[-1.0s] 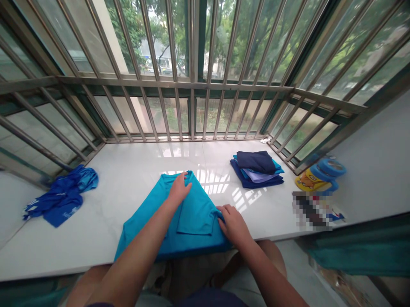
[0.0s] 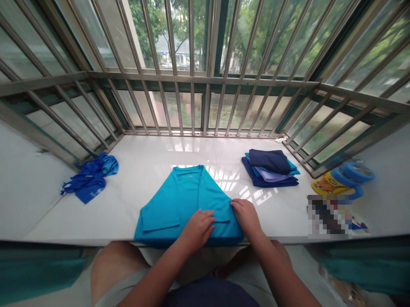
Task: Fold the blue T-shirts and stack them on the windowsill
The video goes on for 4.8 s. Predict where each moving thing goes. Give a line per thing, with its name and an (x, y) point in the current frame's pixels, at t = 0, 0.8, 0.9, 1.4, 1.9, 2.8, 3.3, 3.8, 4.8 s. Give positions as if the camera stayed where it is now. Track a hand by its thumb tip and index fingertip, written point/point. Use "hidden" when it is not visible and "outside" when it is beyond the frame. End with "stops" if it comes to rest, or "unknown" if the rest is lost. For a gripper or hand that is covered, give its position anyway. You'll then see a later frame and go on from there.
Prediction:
left hand: (212, 226)/(216, 220) (178, 218)/(180, 215) (181, 217)/(183, 215) (144, 214)/(146, 205) (146, 216)/(149, 211) (146, 196)/(151, 190) (206, 168)/(209, 167) (207, 171)/(210, 168) (225, 222)/(225, 220)
right hand: (234, 207)/(229, 205) (220, 218)/(219, 215) (225, 215)/(225, 214) (207, 225)/(204, 215) (215, 222)/(211, 212) (211, 221)/(209, 212) (201, 215)/(205, 212) (202, 218)/(204, 218) (238, 204)/(238, 201)

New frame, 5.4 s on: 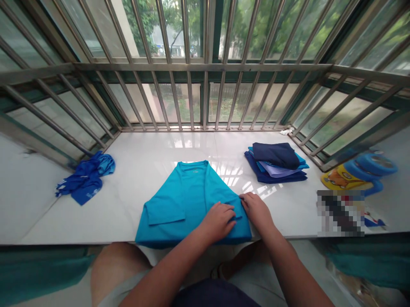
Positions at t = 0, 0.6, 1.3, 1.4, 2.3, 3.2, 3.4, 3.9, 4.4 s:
left hand: (235, 222)/(236, 218) (138, 207)/(140, 198) (145, 206)/(151, 202) (145, 206)/(151, 203) (147, 204)/(149, 203) (223, 227)/(224, 219) (225, 220)/(225, 221) (218, 220)/(220, 217) (219, 205)/(221, 191)
right hand: (242, 200)/(238, 198) (234, 201)/(229, 196) (187, 215)/(184, 212) (187, 216)/(184, 212) (153, 225)/(155, 224) (245, 202)/(243, 198) (243, 198)/(239, 196) (245, 204)/(240, 201) (239, 214)/(238, 215)

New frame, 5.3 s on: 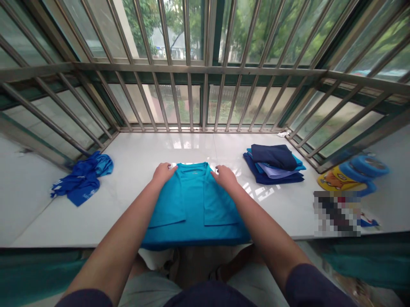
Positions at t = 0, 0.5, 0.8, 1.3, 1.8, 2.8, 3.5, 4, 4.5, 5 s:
turquoise T-shirt: (193, 205) (193, 207) (193, 214) (194, 218) (194, 208) (195, 211) (197, 205) (198, 215) (196, 196) (199, 195)
left hand: (177, 167)/(172, 167) (174, 174)/(173, 172) (166, 223)/(171, 220) (169, 201)/(169, 194) (172, 177)/(168, 175) (165, 224)/(167, 207) (169, 230)/(170, 210) (140, 250)/(149, 238) (162, 190)/(154, 186) (156, 183)/(154, 188)
right hand: (212, 172)/(215, 169) (212, 171)/(211, 170) (221, 223)/(216, 218) (222, 196)/(221, 191) (219, 173)/(220, 172) (228, 219)/(225, 202) (233, 222)/(230, 204) (260, 238)/(247, 232) (236, 182)/(239, 182) (238, 178)/(240, 180)

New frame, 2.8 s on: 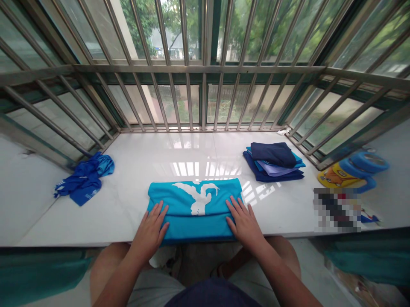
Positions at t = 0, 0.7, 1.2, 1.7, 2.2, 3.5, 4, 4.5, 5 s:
turquoise T-shirt: (195, 210) (197, 203) (198, 213) (196, 195) (199, 193) (190, 216) (217, 207) stops
left hand: (166, 222)/(168, 206) (170, 228)/(171, 209) (142, 248)/(151, 236) (162, 189)/(154, 185) (157, 183)/(155, 187) (155, 190)/(155, 190) (197, 228)/(204, 219) (208, 230)/(216, 215) (189, 189)/(190, 182)
right hand: (228, 217)/(225, 201) (233, 220)/(230, 202) (260, 235)/(247, 229) (236, 181)/(239, 180) (238, 176)/(240, 178) (203, 241)/(191, 235) (239, 202)/(230, 198) (234, 210)/(232, 200) (231, 193)/(231, 191)

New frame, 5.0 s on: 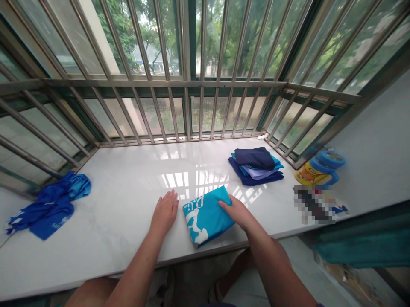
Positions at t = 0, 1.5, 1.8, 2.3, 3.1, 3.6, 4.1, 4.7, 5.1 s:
turquoise T-shirt: (208, 217) (251, 158) (254, 154) (257, 156) stops
royal blue marathon T-shirt: (51, 205) (51, 205) (51, 205) (51, 205) (51, 205) (51, 205) (64, 220) (127, 259) (170, 264)
left hand: (177, 201)/(178, 194) (178, 203)/(178, 195) (178, 202)/(178, 194) (178, 203)/(178, 194) (161, 214)/(165, 205) (71, 235)/(54, 231) (82, 244)/(87, 247) (180, 277)/(176, 281) (190, 300)/(184, 267)
right hand: (220, 201)/(220, 198) (259, 158)/(270, 156) (264, 149)/(269, 146) (261, 149)/(266, 141) (218, 213)/(219, 203) (218, 213)/(218, 203) (219, 213)/(218, 205) (200, 242)/(192, 222) (181, 252)/(175, 251)

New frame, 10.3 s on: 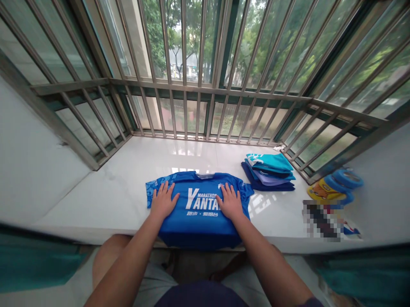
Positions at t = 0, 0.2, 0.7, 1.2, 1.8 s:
left hand: (177, 194)/(173, 184) (165, 194)/(164, 187) (149, 192)/(148, 196) (172, 230)/(173, 209) (159, 215)/(159, 214)
right hand: (217, 196)/(222, 186) (215, 199)/(219, 188) (198, 203)/(202, 190) (198, 203)/(202, 190) (200, 191)/(201, 181)

